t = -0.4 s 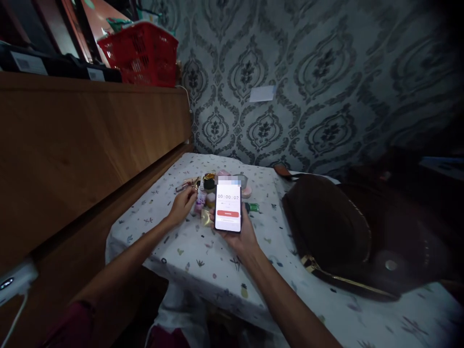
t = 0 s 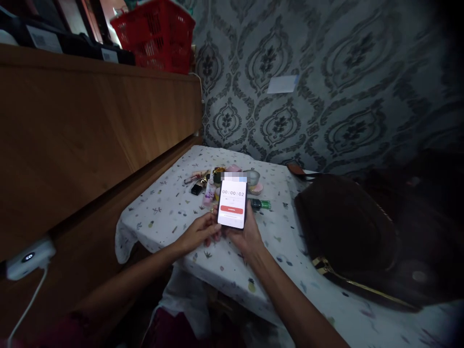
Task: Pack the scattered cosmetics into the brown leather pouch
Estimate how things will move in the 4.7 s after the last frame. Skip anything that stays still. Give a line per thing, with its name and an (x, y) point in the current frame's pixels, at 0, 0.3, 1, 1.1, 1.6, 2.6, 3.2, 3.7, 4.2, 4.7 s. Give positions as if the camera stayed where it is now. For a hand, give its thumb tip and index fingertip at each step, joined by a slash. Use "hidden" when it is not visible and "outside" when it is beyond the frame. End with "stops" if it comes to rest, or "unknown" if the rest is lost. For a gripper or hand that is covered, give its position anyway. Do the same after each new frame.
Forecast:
smartphone: (232, 201) (215, 201) (159, 194) (144, 192) (125, 194) (120, 195) stops
small pink case: hidden hidden (235, 170) (235, 170) (235, 170) (235, 170) (235, 170) (235, 170) (233, 163) (227, 157)
left hand: (222, 224)/(218, 226) (206, 228)/(210, 229) (152, 208)/(157, 207) (140, 204)/(143, 205) (122, 202)/(125, 202) (168, 209)/(170, 210) (217, 189)/(233, 178) (221, 175)/(232, 172) (203, 166)/(210, 164) (198, 158)/(196, 156)
right hand: (244, 199)/(223, 197) (226, 197)/(202, 203) (169, 193)/(154, 196) (160, 192)/(147, 196) (132, 197)/(134, 196) (169, 201)/(167, 198) (233, 184)/(235, 172) (239, 178)/(239, 165) (231, 168)/(231, 162) (223, 156)/(225, 155)

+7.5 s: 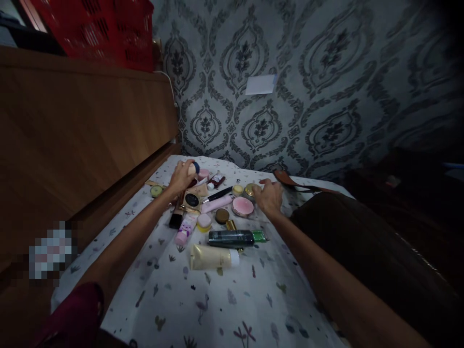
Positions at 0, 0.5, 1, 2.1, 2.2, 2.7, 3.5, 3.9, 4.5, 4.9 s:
tall green bottle: (236, 238) (236, 238) (236, 238) (234, 242) (235, 238) (259, 224) (253, 223) stops
round pink compact: (243, 206) (239, 205) (232, 200) stops
peach jar with navy lid: (193, 168) (165, 182) (165, 182) (166, 174) (166, 174) (162, 176) (162, 176) (160, 174) stops
long beige tube: (182, 191) (182, 191) (182, 191) (182, 191) (182, 191) (194, 195) (185, 199) stops
left hand: (194, 175)/(194, 163) (194, 192)/(197, 184) (192, 205)/(199, 201) (171, 176)/(170, 169) (169, 173)/(169, 167) (190, 206)/(193, 202) (177, 191)/(175, 191) (167, 179)/(171, 171) (153, 175)/(154, 175) (157, 195)/(154, 189)
right hand: (253, 185)/(257, 183) (232, 209)/(237, 199) (228, 206)/(230, 198) (235, 245)/(234, 234) (236, 244)/(236, 234) (259, 228)/(262, 223) stops

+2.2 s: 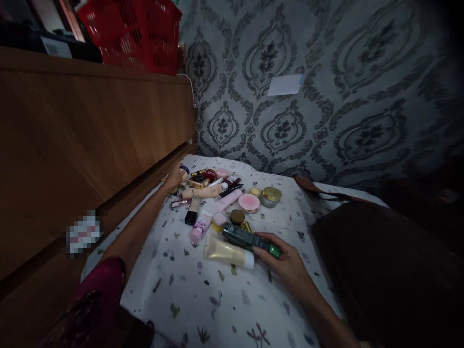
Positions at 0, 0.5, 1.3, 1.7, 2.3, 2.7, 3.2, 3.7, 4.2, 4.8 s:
tall green bottle: (251, 241) (277, 229) (271, 227) stops
long beige tube: (203, 191) (213, 193) (204, 194) stops
small white stick: hidden hidden hidden hidden hidden hidden hidden (187, 184) (178, 177) (178, 181)
left hand: (186, 171)/(186, 165) (205, 205)/(209, 201) (193, 190)/(191, 189) (183, 177)/(188, 170) (171, 172)/(172, 172) (173, 191)/(171, 186) (181, 193)/(182, 192) (180, 189)/(179, 188) (176, 182)/(173, 181) (185, 183)/(182, 179)
right hand: (252, 246)/(253, 237) (278, 233)/(281, 228) (281, 234)/(287, 227) (282, 232)/(285, 227) (281, 233)/(283, 227) stops

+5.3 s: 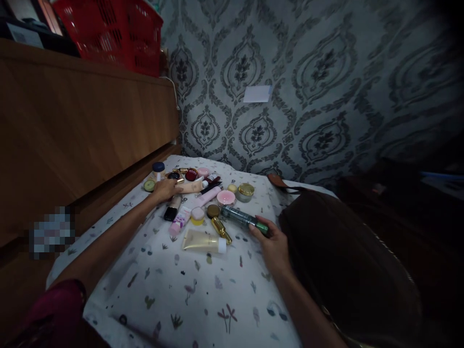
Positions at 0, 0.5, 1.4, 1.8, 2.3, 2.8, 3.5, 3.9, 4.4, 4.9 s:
tall green bottle: (244, 217) (258, 217) (259, 217) (258, 215) (248, 214) (243, 219) (228, 207) stops
long beige tube: (189, 188) (189, 188) (189, 188) (189, 188) (189, 188) (189, 188) (192, 190) (189, 187) (181, 162) (172, 167)
left hand: (181, 189)/(176, 188) (208, 202)/(208, 191) (228, 204)/(233, 192) (232, 202)/(235, 196) (198, 199)/(195, 197) (191, 222)/(198, 212) (184, 194)/(184, 189) (182, 191)/(183, 187) (178, 167)/(174, 164) (176, 168)/(175, 163)
right hand: (249, 224)/(254, 217) (265, 219)/(272, 221) (267, 220)/(273, 227) (264, 221)/(271, 225) (249, 224)/(259, 226) (255, 227)/(261, 227) (242, 217)/(246, 208) stops

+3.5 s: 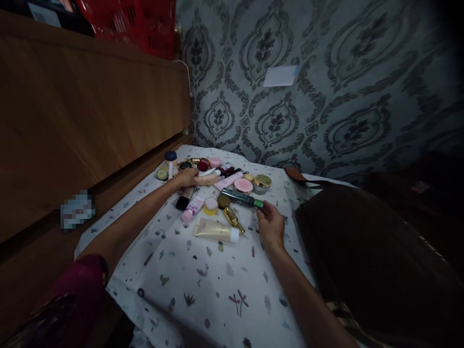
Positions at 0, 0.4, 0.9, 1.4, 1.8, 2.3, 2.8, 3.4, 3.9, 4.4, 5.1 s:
tall green bottle: (242, 198) (243, 197) (244, 198) (243, 196) (242, 198) (244, 199) (243, 198) (239, 196) (252, 202) stops
small gold bottle: (233, 219) (233, 219) (233, 219) (233, 219) (233, 219) (233, 219) (239, 217) (245, 214) stops
long beige tube: (205, 180) (203, 177) (195, 152) (185, 156) (178, 160) stops
pink floral tube: (191, 210) (191, 210) (191, 210) (191, 210) (191, 210) (191, 210) (192, 201) (193, 193) (188, 198) stops
foundation bottle with black cap: (184, 199) (184, 199) (184, 199) (184, 199) (184, 199) hidden hidden hidden (181, 191) stops
left hand: (197, 184)/(197, 179) (195, 181)/(196, 177) (191, 156)/(188, 153) (189, 158)/(188, 152) (200, 167)/(203, 165) (225, 186)/(227, 180) (198, 212)/(201, 203) (190, 197)/(193, 191) (179, 189)/(180, 185) (172, 197)/(184, 184) (202, 211)/(213, 201)
right hand: (257, 209)/(261, 200) (258, 211)/(261, 202) (259, 209)/(262, 202) (258, 209)/(261, 202) (257, 209)/(261, 200) (262, 210)/(262, 202) (227, 211)/(225, 201) (244, 202)/(245, 196) (261, 207)/(263, 200) (217, 212)/(214, 201) (231, 209)/(229, 203)

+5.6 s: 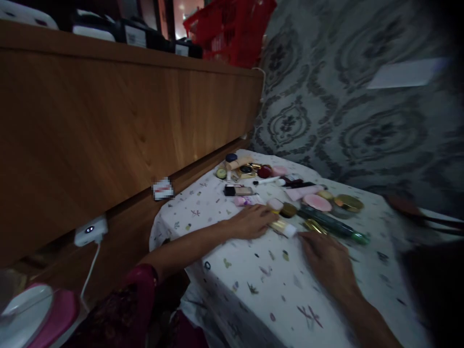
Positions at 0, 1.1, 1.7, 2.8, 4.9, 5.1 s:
tall green bottle: (334, 223) (334, 223) (320, 218) (313, 211) stops
small gold bottle: (316, 227) (316, 227) (316, 227) (328, 233) (325, 227) (323, 225)
left hand: (266, 227)/(279, 221) (279, 232)/(285, 219) (278, 228)/(277, 220) (295, 206)/(297, 199) unknown
right hand: (305, 240)/(297, 238) (359, 245)/(362, 230) (336, 246)/(337, 230) (342, 244)/(340, 237) (337, 225)/(332, 227) (336, 227)/(333, 226)

